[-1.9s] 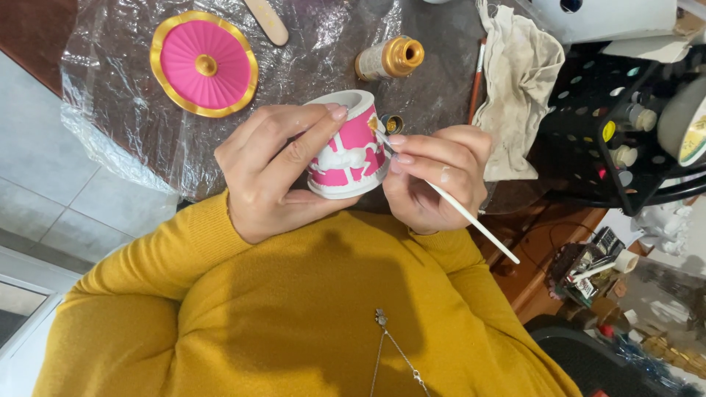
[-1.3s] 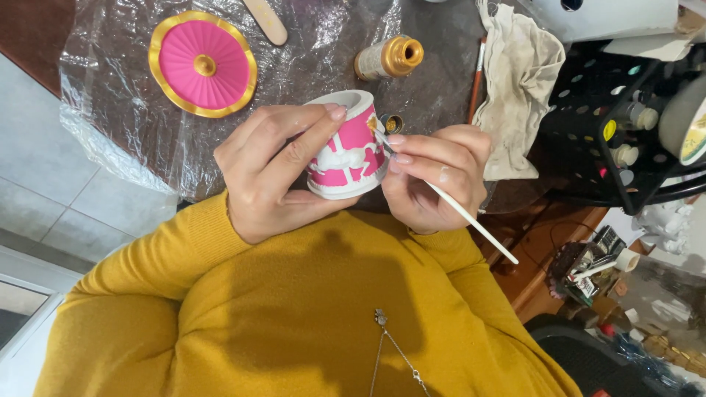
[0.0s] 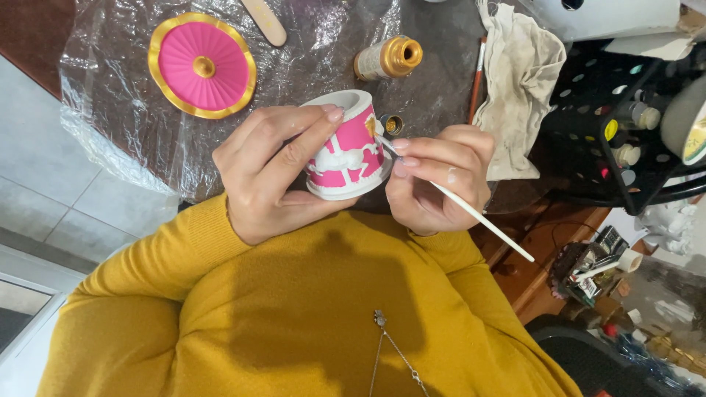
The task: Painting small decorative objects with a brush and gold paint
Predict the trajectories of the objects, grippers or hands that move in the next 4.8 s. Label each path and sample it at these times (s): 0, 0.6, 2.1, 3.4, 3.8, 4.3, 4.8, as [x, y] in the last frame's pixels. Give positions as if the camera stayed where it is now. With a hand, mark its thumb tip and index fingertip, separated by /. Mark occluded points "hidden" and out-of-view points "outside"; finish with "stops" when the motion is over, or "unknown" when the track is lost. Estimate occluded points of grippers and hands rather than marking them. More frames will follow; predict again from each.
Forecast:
pink and white carousel pot: [344, 146] [356, 146] [344, 131] [325, 122] stops
white-handled paintbrush: [455, 197] [508, 197] [513, 202] [453, 203] stops
left hand: [365, 181]/[334, 117] [366, 182]/[326, 104] [365, 171]/[328, 132] [341, 165]/[340, 157] [339, 165]/[338, 156] stops
right hand: [402, 159]/[409, 165] [460, 163]/[469, 163] [469, 192]/[472, 192] [403, 175]/[440, 182] stops

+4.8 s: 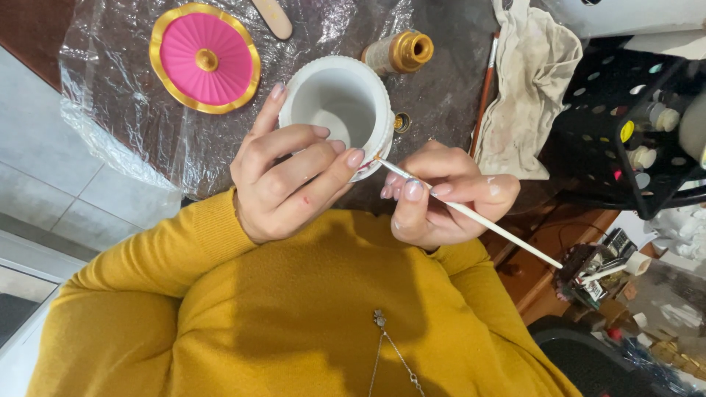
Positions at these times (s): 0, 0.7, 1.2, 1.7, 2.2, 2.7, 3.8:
white-handled paintbrush: [468, 211] [459, 224] [459, 223] [454, 227] [452, 227] [462, 224] [469, 209]
right hand: [414, 178]/[452, 188] [407, 184]/[445, 196] [408, 186]/[445, 200] [401, 188]/[440, 201] [401, 187]/[438, 199] [413, 187]/[451, 199] [419, 176]/[456, 188]

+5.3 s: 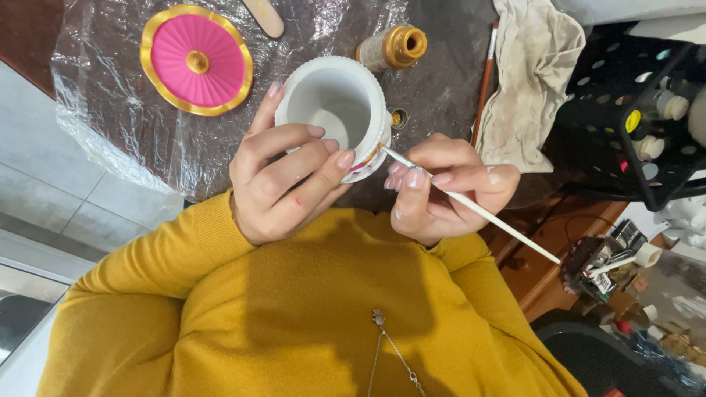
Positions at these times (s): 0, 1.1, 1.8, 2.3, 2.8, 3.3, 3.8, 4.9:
pink and white carousel pot: [335, 116] [339, 121] [341, 123] [345, 126] [347, 131] [350, 140] [347, 130] [354, 167]
white-handled paintbrush: [468, 203] [457, 215] [453, 222] [453, 216] [459, 226] [533, 149] [469, 132] [505, 157]
left hand: [350, 166]/[345, 154] [354, 178]/[338, 149] [355, 182]/[339, 145] [356, 185]/[334, 143] [362, 187]/[328, 140] [368, 180]/[315, 109] [361, 161]/[313, 95] [373, 206]/[350, 124]
right hand: [417, 166]/[451, 179] [406, 182]/[446, 194] [403, 188]/[444, 199] [400, 180]/[438, 191] [399, 192]/[442, 199] [481, 136]/[466, 134] [431, 121]/[427, 124] [432, 162]/[423, 162]

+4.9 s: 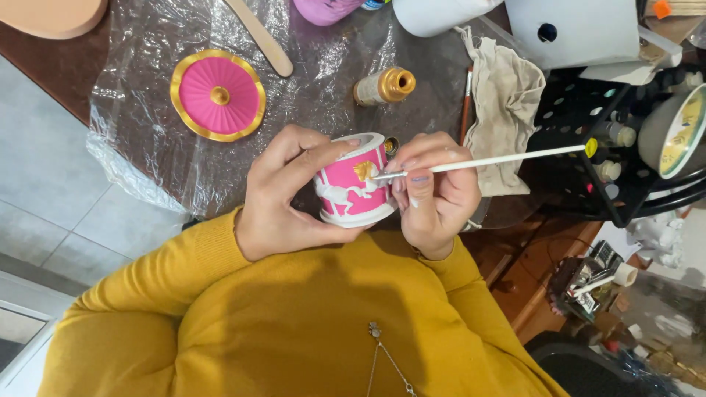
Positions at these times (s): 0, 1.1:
white-handled paintbrush: [477, 162] [460, 169]
right hand: [420, 167]/[412, 171] [406, 174]/[396, 172]

